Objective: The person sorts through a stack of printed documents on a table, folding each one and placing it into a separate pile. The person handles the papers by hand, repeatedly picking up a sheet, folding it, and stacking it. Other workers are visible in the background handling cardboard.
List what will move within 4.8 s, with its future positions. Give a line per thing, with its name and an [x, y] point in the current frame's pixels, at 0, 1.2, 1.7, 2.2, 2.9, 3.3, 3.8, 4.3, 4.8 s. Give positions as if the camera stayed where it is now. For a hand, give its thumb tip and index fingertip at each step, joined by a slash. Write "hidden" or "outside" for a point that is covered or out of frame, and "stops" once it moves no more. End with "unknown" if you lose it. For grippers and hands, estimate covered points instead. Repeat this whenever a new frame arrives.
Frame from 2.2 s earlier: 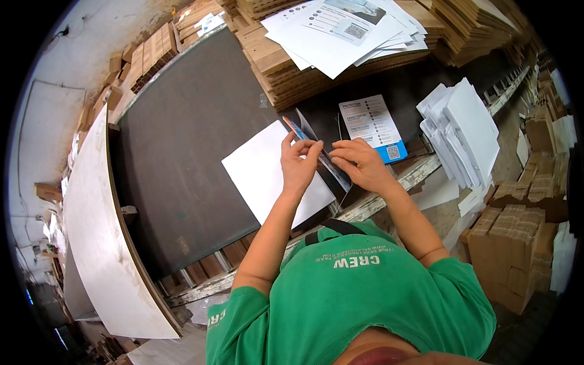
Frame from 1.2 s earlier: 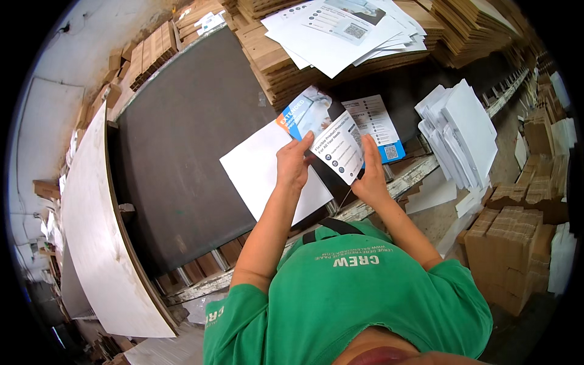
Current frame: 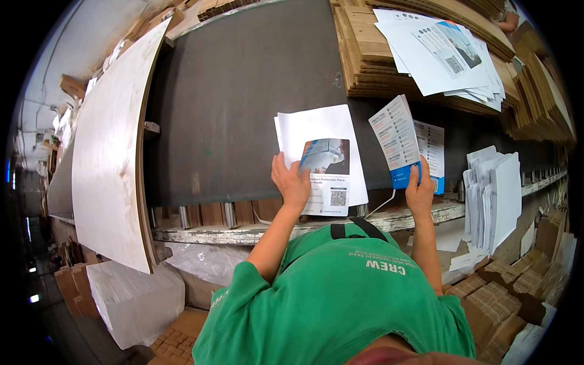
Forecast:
bunch of blue and white flyers: [399, 142] [394, 138] [391, 134] [378, 142] [390, 139] [389, 141] [393, 143] [389, 141] [396, 141]
printed flyer with QR code: [325, 176] [465, 52] [446, 43] [443, 56] stops
white paper sheet: [320, 132] hidden [434, 58] [427, 68] stops
left hand: [307, 171]/[299, 162] [424, 49]/[449, 32] [433, 30]/[448, 18] [365, 134]/[360, 135] [392, 150]/[385, 147] [392, 149]/[388, 153] [392, 150]/[389, 153] stops
right hand: [415, 169]/[419, 156] [400, 173]/[405, 158] [390, 175]/[397, 158] [380, 173]/[383, 157] [402, 169]/[399, 160] [399, 167]/[396, 160] [406, 165]/[400, 158] [399, 168]/[395, 161] [406, 164]/[402, 158]

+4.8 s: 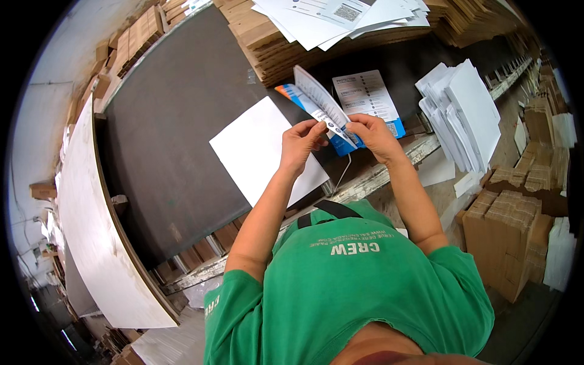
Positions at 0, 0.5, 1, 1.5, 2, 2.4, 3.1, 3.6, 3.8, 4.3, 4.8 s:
bunch of blue and white flyers: [327, 108] [327, 108] [321, 110] [320, 109] [317, 112] [314, 110] [306, 112] [306, 108] [308, 112] [312, 114] [314, 114]
printed flyer with QR code: [310, 111] [296, 128] [265, 171] [268, 168] [282, 163] [218, 116] outside outside stops
white paper sheet: [263, 153] [263, 153] [263, 153] [258, 126] [274, 123] [170, 80] [309, 20] [318, 24] stops
left hand: [323, 124]/[324, 126] [282, 131]/[288, 135] [251, 180]/[236, 177] [252, 177]/[240, 171] [260, 173]/[259, 160] [200, 150]/[186, 135] outside [252, 48]/[251, 56] [297, 126]/[293, 131] [321, 117]/[315, 123] [320, 118]/[318, 125]
right hand: [347, 126]/[342, 121] [355, 123]/[350, 116] [350, 125]/[344, 118] [348, 125]/[343, 117] [345, 128]/[340, 121] [338, 133]/[335, 125] [329, 143]/[328, 135] [334, 137]/[332, 129] [335, 134]/[331, 128] stops

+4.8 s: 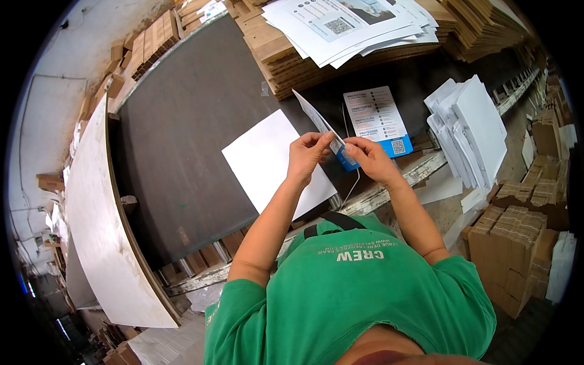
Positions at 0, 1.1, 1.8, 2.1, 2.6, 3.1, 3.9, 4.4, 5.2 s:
bunch of blue and white flyers: [324, 130] [334, 117] [340, 118] [339, 120] [336, 120] [332, 126] stops
printed flyer with QR code: hidden [323, 123] [325, 120] [325, 119] [322, 134] [272, 171] [280, 170] [287, 162] [312, 67]
white paper sheet: [270, 167] [270, 167] [270, 167] [270, 167] [270, 167] [270, 167] [294, 168] [276, 151] [354, 118]
left hand: [330, 134]/[328, 140] [332, 135]/[330, 143] [330, 133]/[333, 140] [329, 134]/[333, 141] [329, 138]/[331, 144] [258, 192]/[253, 196] [262, 188]/[259, 187] [267, 181]/[267, 171] [250, 102]/[238, 88]
right hand: [347, 147]/[343, 145] [337, 162]/[344, 141] [348, 149]/[348, 138] stops

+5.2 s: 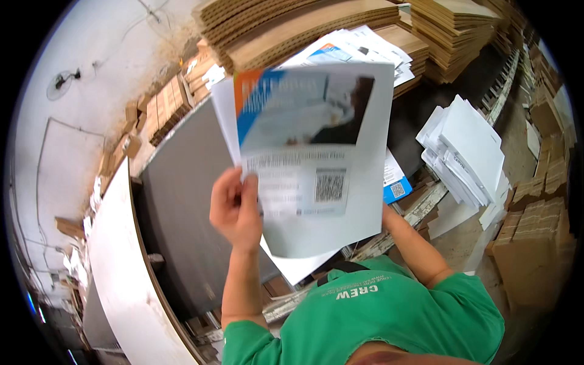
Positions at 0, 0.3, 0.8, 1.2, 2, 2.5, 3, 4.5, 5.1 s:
bunch of blue and white flyers: [334, 184] [335, 184] [332, 186] [331, 187] [333, 191] [321, 198] [325, 193] [358, 200] [345, 168]
printed flyer with QR code: [299, 144] [310, 75] [319, 80] [332, 84] [326, 78] stops
printed flyer with QR code: hidden hidden hidden hidden hidden hidden hidden [323, 185] [274, 216]
white paper sheet: [333, 187] [329, 108] [334, 115] [327, 115] [320, 108] stops
left hand: [254, 182]/[243, 171] [283, 73]/[278, 76] [289, 79]/[282, 70] [302, 53]/[303, 45] [318, 177]/[315, 183] [331, 207]/[320, 201] [327, 209]/[318, 201] [316, 197]/[317, 192] [258, 238]/[251, 236]
right hand: [350, 205]/[345, 194] [347, 210]/[345, 205] [346, 209]/[343, 206] [346, 210]/[342, 208] [352, 207]/[350, 182] [338, 207]/[336, 208] [343, 205]/[340, 206] [352, 211]/[358, 177] [364, 190]/[363, 180]

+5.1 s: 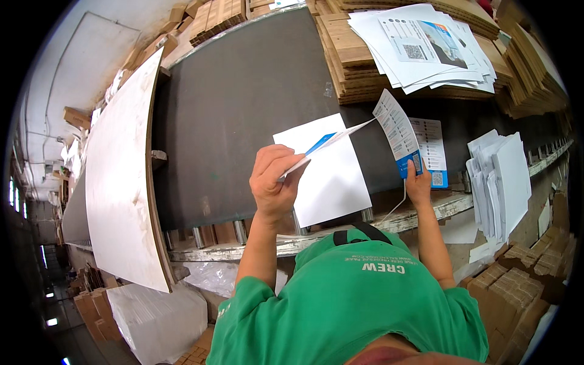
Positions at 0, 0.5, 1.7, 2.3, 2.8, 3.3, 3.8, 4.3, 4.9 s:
bunch of blue and white flyers: [400, 133] [399, 134] [395, 134] [387, 133] [387, 134] [377, 142] [373, 145] [372, 147] [378, 145]
printed flyer with QR code: [321, 146] [321, 184] [336, 161] [403, 13] [414, 40] stops
white paper sheet: [328, 175] [328, 175] [342, 163] [401, 54] [413, 62] stops
left hand: [303, 161]/[299, 155] [306, 188]/[296, 180] [309, 182]/[317, 168] outside [403, 40]/[396, 32] [386, 156]/[379, 158] [383, 159]/[373, 156] [382, 154]/[362, 147] [384, 152]/[377, 147]
right hand: [409, 163]/[411, 153] [409, 162]/[410, 155] [405, 164]/[409, 155] [402, 164]/[405, 152] [404, 165]/[405, 154] [388, 175]/[396, 157] [398, 165]/[395, 162] [399, 169]/[399, 164] [405, 165]/[400, 159]

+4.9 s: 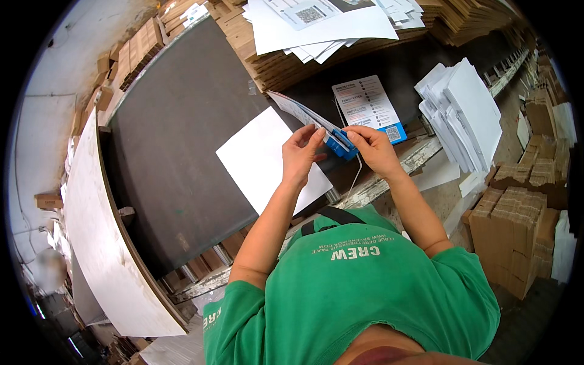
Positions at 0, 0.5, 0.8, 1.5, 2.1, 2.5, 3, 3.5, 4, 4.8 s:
bunch of blue and white flyers: [317, 124] [327, 114] [346, 110] [336, 113] stops
printed flyer with QR code: hidden [299, 131] [304, 125] [307, 150] [308, 165] [315, 154] [290, 159] [285, 165] [371, 79] [338, 7]
white paper sheet: [266, 162] [266, 162] [266, 162] [266, 162] [266, 162] [265, 167] [293, 164] [259, 142] [407, 48] [352, 20]
left hand: [322, 130]/[316, 127] [301, 137]/[306, 141] [295, 144]/[297, 149] [302, 174]/[299, 168] [293, 192]/[288, 180] [263, 199]/[243, 198] [275, 194]/[261, 180] [269, 208]/[268, 193] [329, 74]/[332, 58] [312, 4]/outside
right hand: [349, 135]/[343, 131] [356, 128]/[355, 117] [346, 143]/[352, 110] [339, 166]/[329, 156] [361, 169]/[359, 167] [344, 162]/[342, 162] [315, 155]/[325, 154] [301, 173]/[294, 143] [399, 104]/[393, 75] [353, 19]/[351, 20]

